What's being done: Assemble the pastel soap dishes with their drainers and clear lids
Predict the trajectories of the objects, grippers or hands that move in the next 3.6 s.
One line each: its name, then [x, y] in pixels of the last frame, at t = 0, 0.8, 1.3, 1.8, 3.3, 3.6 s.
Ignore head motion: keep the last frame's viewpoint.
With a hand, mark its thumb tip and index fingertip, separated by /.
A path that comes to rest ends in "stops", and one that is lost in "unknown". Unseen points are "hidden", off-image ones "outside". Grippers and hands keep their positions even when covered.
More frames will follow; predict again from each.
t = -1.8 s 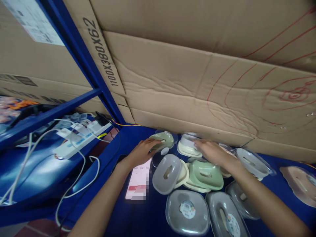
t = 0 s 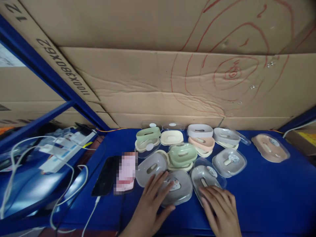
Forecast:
gray soap dish: [176, 188] [173, 191] [176, 190] [172, 173] [174, 128] [167, 130]
gray soap dish: [207, 182] [203, 169] [190, 150] [190, 150] hidden [193, 147]
cream drainer tray: hidden hidden [188, 203] [188, 203] [171, 151] [169, 142]
cream drainer tray: hidden [206, 208] [207, 208] [199, 208] [182, 133] [185, 131]
clear lid with sticker: [175, 185] [177, 153] stops
clear lid with sticker: [209, 178] [213, 167] [215, 176] [215, 176] [215, 176] hidden
left hand: [169, 201]/[174, 182] [175, 208]/[182, 197] [177, 207]/[184, 198] [176, 189]/[183, 183] [174, 130]/[167, 120] [163, 149]/[159, 138]
right hand: [205, 199]/[199, 187] [208, 190]/[200, 179] [210, 222]/[202, 206] [208, 224]/[192, 213] [182, 140]/[181, 128] [195, 158]/[192, 148]

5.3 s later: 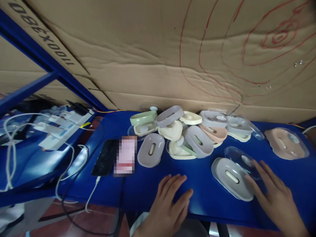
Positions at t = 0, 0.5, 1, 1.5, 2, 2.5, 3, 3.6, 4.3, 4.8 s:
gray soap dish: hidden [225, 176] [224, 173] [246, 149] [245, 153] stops
pink soap dish: [286, 144] [286, 144] [286, 144] [286, 144] [295, 156] [213, 188] [213, 196] [207, 185] [237, 138] [236, 141]
cream drainer tray: hidden hidden [221, 206] [223, 167] stops
cream drainer tray: hidden hidden hidden hidden hidden hidden hidden [219, 211] [208, 189] [216, 176]
clear lid with sticker: [290, 141] [290, 141] [290, 141] [290, 141] [311, 158] [223, 167] [247, 142] stops
left hand: [181, 198]/[192, 191] [199, 204]/[213, 196] [211, 208]/[220, 201] [222, 198]/[228, 176] [242, 224]/[228, 174] [222, 198]/[198, 162] [221, 208]/[197, 164] [219, 204]/[197, 164] [221, 206]/[199, 167] [210, 203]/[195, 165]

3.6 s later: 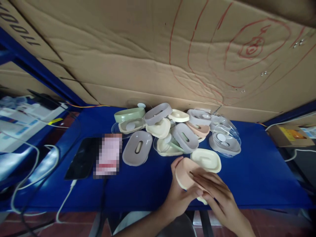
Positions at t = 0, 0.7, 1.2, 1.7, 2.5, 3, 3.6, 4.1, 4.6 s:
gray soap dish: [138, 148] [138, 148] [138, 148] [139, 145] [180, 168] [199, 131] [190, 149] stops
pink soap dish: [192, 176] [218, 134] [218, 139] stops
cream drainer tray: hidden hidden hidden hidden [137, 148] [143, 169] [161, 175] [161, 175] [160, 177]
cream drainer tray: [159, 127] [159, 127] [159, 127] [159, 127] [159, 127] [159, 127] [159, 127] [139, 138] [137, 139]
cream drainer tray: [201, 197] [193, 181] [200, 169] [232, 168] stops
clear lid with sticker: [167, 138] [167, 138] [167, 138] [167, 138] [167, 138] [155, 147] [140, 157] [145, 151] [145, 151]
left hand: [201, 192]/[184, 159] [203, 194]/[185, 162] [194, 193]/[181, 160] [147, 157]/[142, 147] [161, 194]/[163, 176] [146, 187]/[146, 185] [138, 174]/[142, 168] [147, 164]/[151, 157] [152, 191]/[154, 187]
right hand: [203, 193]/[193, 178] [225, 148]/[222, 138] [214, 186]/[207, 177] [233, 186]/[233, 177] [192, 183]/[188, 178] [202, 152]/[201, 141] [169, 189]/[164, 181] [174, 185]/[169, 176] [187, 154]/[189, 144]

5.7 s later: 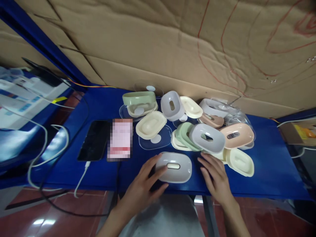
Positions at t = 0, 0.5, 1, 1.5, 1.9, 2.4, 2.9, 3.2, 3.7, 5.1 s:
gray soap dish: [207, 138] [207, 138] [207, 138] [207, 138] [207, 138] [207, 138] [207, 138] [207, 138] [209, 143] [175, 172]
gray soap dish: [174, 167] [173, 173] [171, 170] [171, 168] [172, 169] [178, 173] [275, 137] [265, 137] stops
cream drainer tray: [151, 124] [151, 124] [151, 124] [151, 124] [151, 124] [153, 126] [156, 147] [159, 161] [183, 172] hidden
clear lid with sticker: [156, 138] [153, 141] [183, 170] [174, 166] [174, 167] [179, 171] [276, 135] [266, 135] stops
left hand: [163, 180]/[168, 168] [165, 184]/[166, 176] [164, 184]/[162, 164] [165, 184]/[165, 163] [164, 182]/[166, 162] [158, 149]/[160, 135] [156, 167]/[157, 160] [154, 175]/[155, 173] [171, 185]/[176, 183] [137, 133]/[139, 125]
right hand: [201, 171]/[196, 161] [175, 143]/[166, 140] [202, 157]/[193, 153] [178, 186]/[176, 164] [180, 184]/[172, 171] [184, 187]/[181, 174] [268, 139]/[285, 135] [259, 142]/[272, 137] [207, 163]/[207, 156] [180, 141]/[179, 129]

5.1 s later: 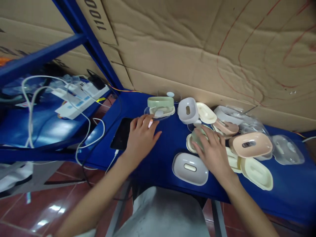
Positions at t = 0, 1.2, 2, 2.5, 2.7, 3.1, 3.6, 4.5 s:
gray soap dish: [190, 169] [191, 168] [187, 166] [186, 164] [186, 165] [226, 176] [289, 181] [293, 180]
green soap dish: [198, 137] [207, 139] [207, 139] [207, 139] [207, 139] [207, 139] [207, 139] [190, 158]
cream drainer tray: [191, 144] [191, 144] [191, 144] [191, 144] [191, 144] [191, 144] [193, 153] [188, 170]
clear lid with sticker: [157, 115] [195, 166] [189, 165] [187, 163] [187, 163] [229, 175] [291, 179] [297, 179]
left hand: [159, 130]/[161, 123] [181, 172]/[185, 153] [180, 176]/[181, 163] [178, 176]/[177, 162] [177, 175]/[177, 162] [184, 173]/[188, 154] [188, 164]/[192, 161] [175, 168]/[183, 165]
right hand: [195, 141]/[195, 130] [203, 176]/[204, 160] [191, 180]/[188, 167] [189, 180]/[185, 166] [188, 179]/[184, 165] [225, 189]/[242, 180] [273, 181]/[302, 182] [195, 176]/[188, 169]

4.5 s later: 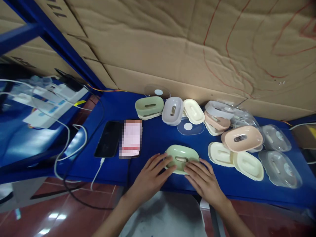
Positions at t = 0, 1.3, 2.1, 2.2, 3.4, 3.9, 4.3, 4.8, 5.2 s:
pink soap dish: [242, 138] [242, 138] [242, 138] [242, 138] [242, 138] [242, 138] [242, 138] [243, 139] [213, 147]
green soap dish: [182, 159] [184, 158] [188, 151] [189, 151] [204, 164] [272, 174] outside stops
clear lid with sticker: [157, 92] [158, 96] [188, 147] [189, 147] [206, 162] [273, 173] outside stops
clear lid with sticker: [190, 126] [190, 126] [190, 126] [190, 126] [190, 126] [190, 126] [194, 129] [185, 159] [176, 155]
left hand: [167, 171]/[175, 168] [156, 93]/[156, 93] [177, 163]/[178, 139] [178, 161]/[178, 139] [181, 173]/[182, 150] [183, 166]/[189, 153] [188, 148]/[193, 135] [175, 171]/[181, 169] [164, 148]/[168, 145]
right hand: [188, 176]/[181, 170] [190, 173]/[188, 161] [192, 165]/[195, 151] [193, 165]/[195, 152] [207, 178]/[211, 168] unknown

